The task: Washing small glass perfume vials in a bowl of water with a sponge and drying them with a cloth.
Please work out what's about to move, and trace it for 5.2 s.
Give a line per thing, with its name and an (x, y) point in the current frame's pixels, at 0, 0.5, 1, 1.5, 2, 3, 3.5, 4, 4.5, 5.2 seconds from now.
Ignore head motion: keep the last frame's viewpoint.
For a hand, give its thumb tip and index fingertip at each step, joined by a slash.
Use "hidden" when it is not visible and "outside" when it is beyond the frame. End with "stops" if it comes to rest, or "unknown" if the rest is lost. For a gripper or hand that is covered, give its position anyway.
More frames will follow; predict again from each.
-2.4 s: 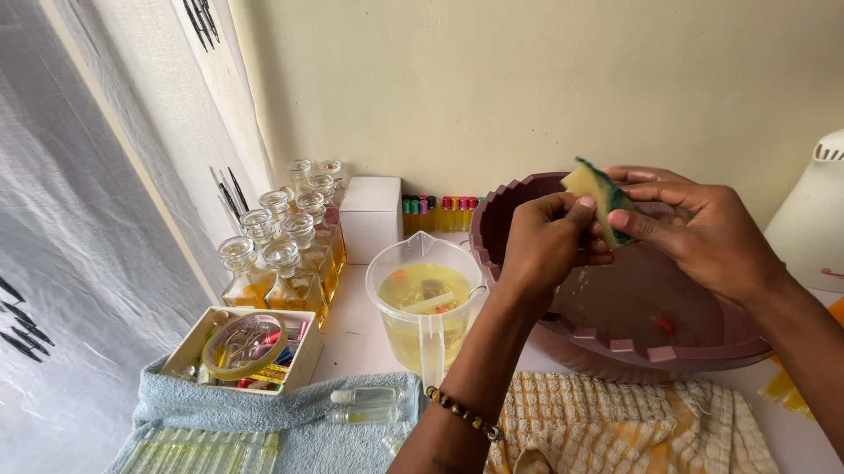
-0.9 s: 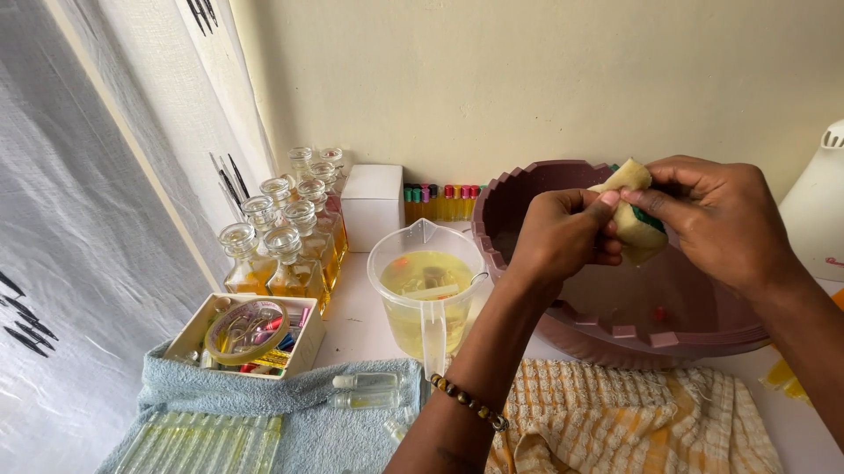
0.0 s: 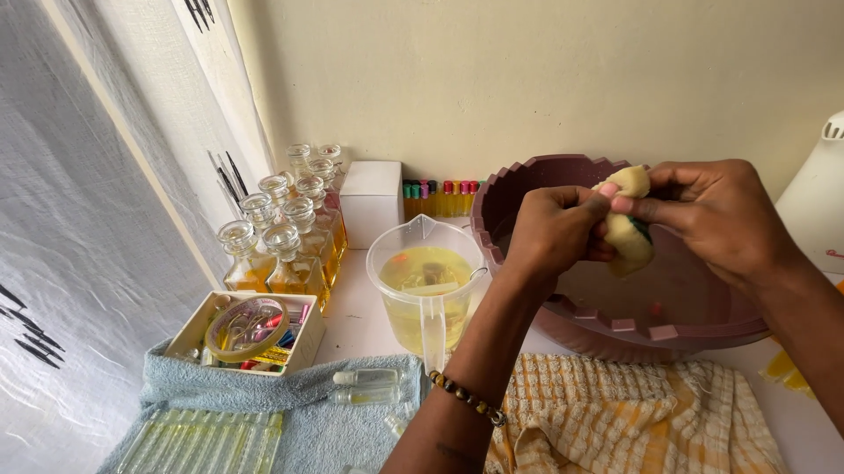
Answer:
yellow and green sponge: (628, 219) (630, 222) (645, 277) (645, 297) (612, 180) (622, 200) (630, 214) (634, 215) (633, 222) (628, 221)
left hand: (616, 184)/(605, 226) (616, 206)/(620, 226) (612, 217)/(602, 232) (593, 234)/(606, 222) (611, 195)/(613, 200) (597, 184)/(603, 181) (605, 203)/(593, 205) (615, 203)/(603, 210) (605, 199)/(593, 213) (602, 196)/(593, 218)
right hand: (616, 210)/(616, 188) (624, 212)/(622, 207) (645, 274)/(655, 282) (639, 301)/(636, 321) (613, 194)/(601, 158) (606, 183)/(594, 197) (611, 187)/(643, 229) (610, 178)/(624, 222) (612, 180)/(665, 218) (609, 185)/(653, 226)

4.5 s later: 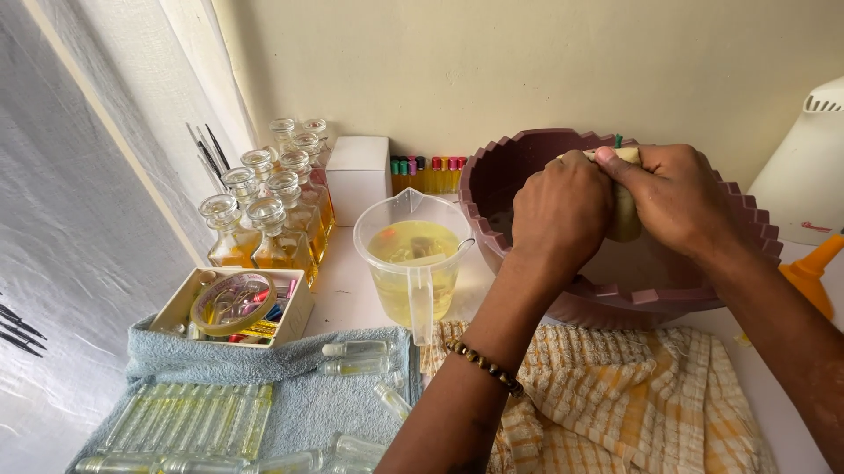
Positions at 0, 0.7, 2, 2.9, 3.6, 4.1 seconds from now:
yellow and green sponge: (622, 195) (617, 194) (624, 213) (624, 203) (622, 206) (625, 211)
left hand: (595, 172)/(583, 188) (592, 169)/(583, 192) (590, 194)/(577, 210) (599, 192)/(588, 216) (592, 183)/(582, 209) (588, 187)/(590, 207)
right hand: (602, 153)/(653, 190) (599, 158)/(642, 199) (604, 172)/(608, 202) (601, 169)/(644, 218) (598, 167)/(655, 205) (598, 173)/(607, 219)

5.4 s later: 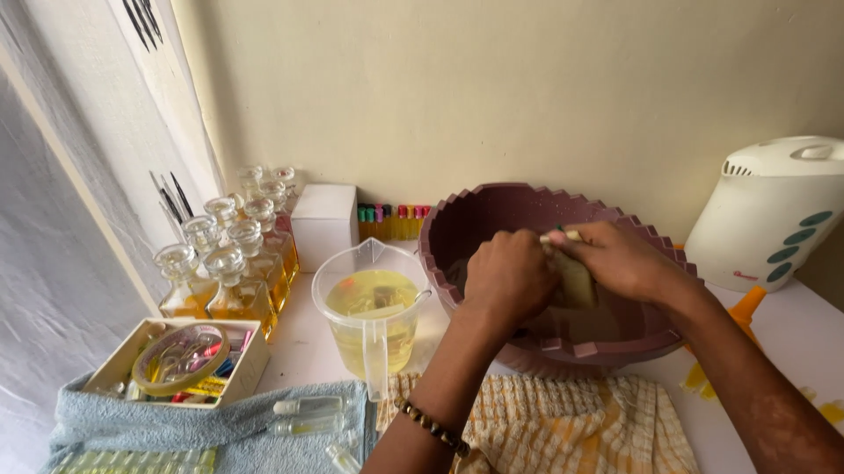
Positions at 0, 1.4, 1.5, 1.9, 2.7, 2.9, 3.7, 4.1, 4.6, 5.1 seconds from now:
yellow and green sponge: (570, 270) (554, 263) (558, 263) (555, 266) (561, 292) (573, 283) (550, 224) (559, 255) (538, 229) (563, 244)
left hand: (538, 259)/(529, 270) (533, 238)/(522, 255) (533, 238)/(526, 255) (523, 237)/(521, 258) (551, 248)/(515, 268) (535, 246)/(516, 269) (549, 212)/(556, 227) (538, 231)/(538, 230) (534, 218)/(534, 224) (542, 220)/(544, 233)
right hand: (558, 235)/(562, 268) (540, 227)/(586, 257) (542, 224)/(585, 255) (537, 226)/(548, 265) (565, 289)/(566, 308) (561, 241)/(563, 275) (559, 222)/(550, 211) (554, 221)/(550, 218) (547, 224)/(537, 203) (558, 215)/(552, 212)

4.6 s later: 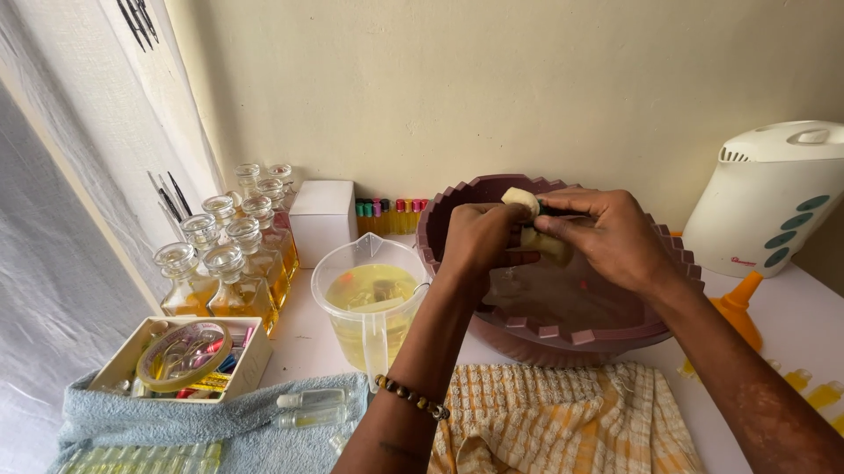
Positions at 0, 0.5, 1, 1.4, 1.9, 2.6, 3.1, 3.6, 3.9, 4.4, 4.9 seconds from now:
yellow and green sponge: (534, 224) (559, 238) (548, 250) (572, 311) (562, 258) (551, 241) (554, 237) (551, 247) (556, 249) (570, 296) (535, 231)
small clear vial piece: hidden hidden hidden (518, 247) (532, 236) hidden hidden hidden hidden (540, 221) hidden
left hand: (530, 213)/(530, 219) (537, 214)/(539, 227) (502, 233)/(497, 252) (505, 250)/(520, 252) (530, 239)/(529, 241) (531, 224)/(538, 233) (534, 220)/(545, 239) (533, 224)/(542, 238) (535, 221)/(536, 231) (539, 217)/(544, 229) (525, 221)/(527, 239)
right hand: (543, 218)/(532, 198) (553, 209)/(548, 206) (558, 231)/(552, 223) (590, 333)/(559, 321) (565, 239)/(550, 256) (543, 221)/(544, 219) (547, 217)/(550, 223) (549, 222)/(544, 229) (560, 222)/(553, 235) (576, 323)/(565, 317) (547, 212)/(534, 211)

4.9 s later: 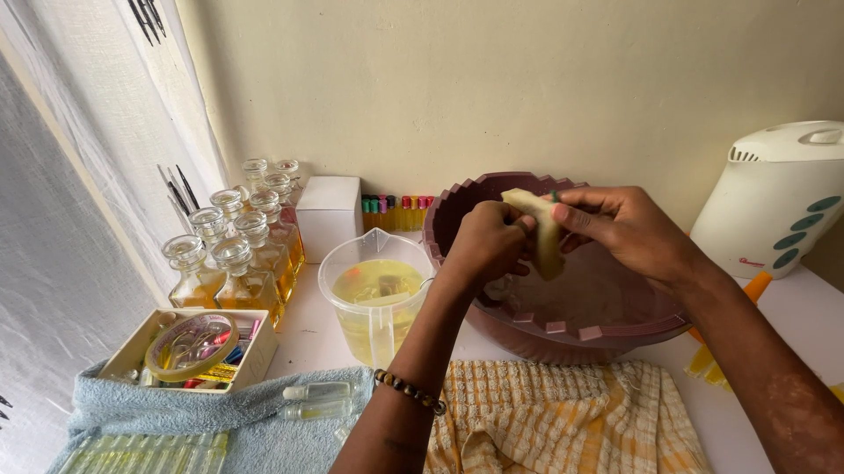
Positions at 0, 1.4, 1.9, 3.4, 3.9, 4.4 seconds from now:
yellow and green sponge: (541, 229) (555, 227) (558, 227) (536, 208) stops
left hand: (531, 219)/(532, 237) (547, 223)/(554, 228) (551, 215)/(544, 245) (517, 216)/(514, 240) (538, 219)/(556, 236) (542, 224)/(552, 230)
right hand: (554, 211)/(540, 210) (579, 218)/(550, 211) (571, 220)/(550, 218) (551, 216)/(543, 180) (552, 218)/(545, 216) (549, 226)/(543, 212)

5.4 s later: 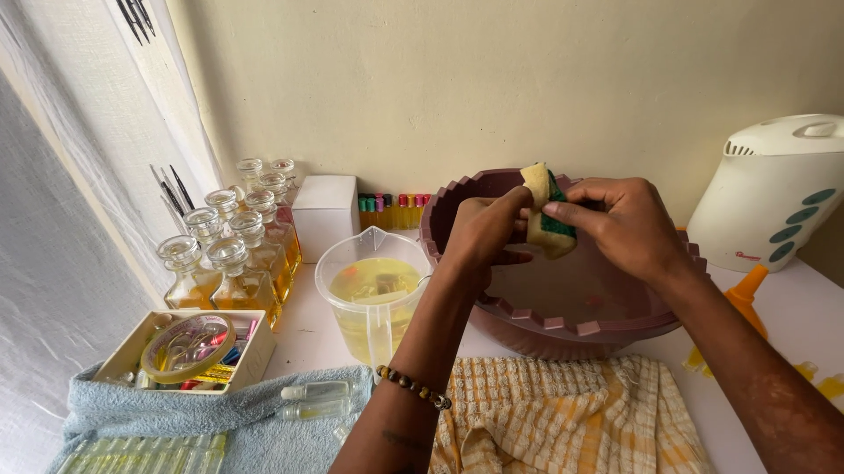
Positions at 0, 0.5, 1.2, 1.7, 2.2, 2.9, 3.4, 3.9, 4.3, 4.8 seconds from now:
yellow and green sponge: (546, 211) (580, 273) (560, 209) (548, 216) (548, 223) (550, 222) (552, 225) (583, 244) (593, 306) (567, 195)
small clear vial piece: hidden (531, 204) (522, 200) hidden hidden hidden hidden (546, 231) (543, 221) hidden
left hand: (539, 203)/(538, 221) (522, 204)/(527, 216) (519, 201)/(533, 221) (542, 221)/(554, 229) (539, 221)/(550, 231) (536, 210)/(546, 228) (539, 214)/(549, 233) (546, 229)/(546, 237) (541, 218)/(546, 232) (556, 186)/(556, 195)
right hand: (550, 206)/(552, 218) (592, 272)/(560, 253) (571, 194)/(560, 191) (550, 222)/(553, 217) (550, 231)/(546, 210) (546, 220)/(541, 213) (548, 223)/(540, 213) (585, 227)/(584, 231) (606, 325)/(589, 326) (564, 192)/(549, 175)

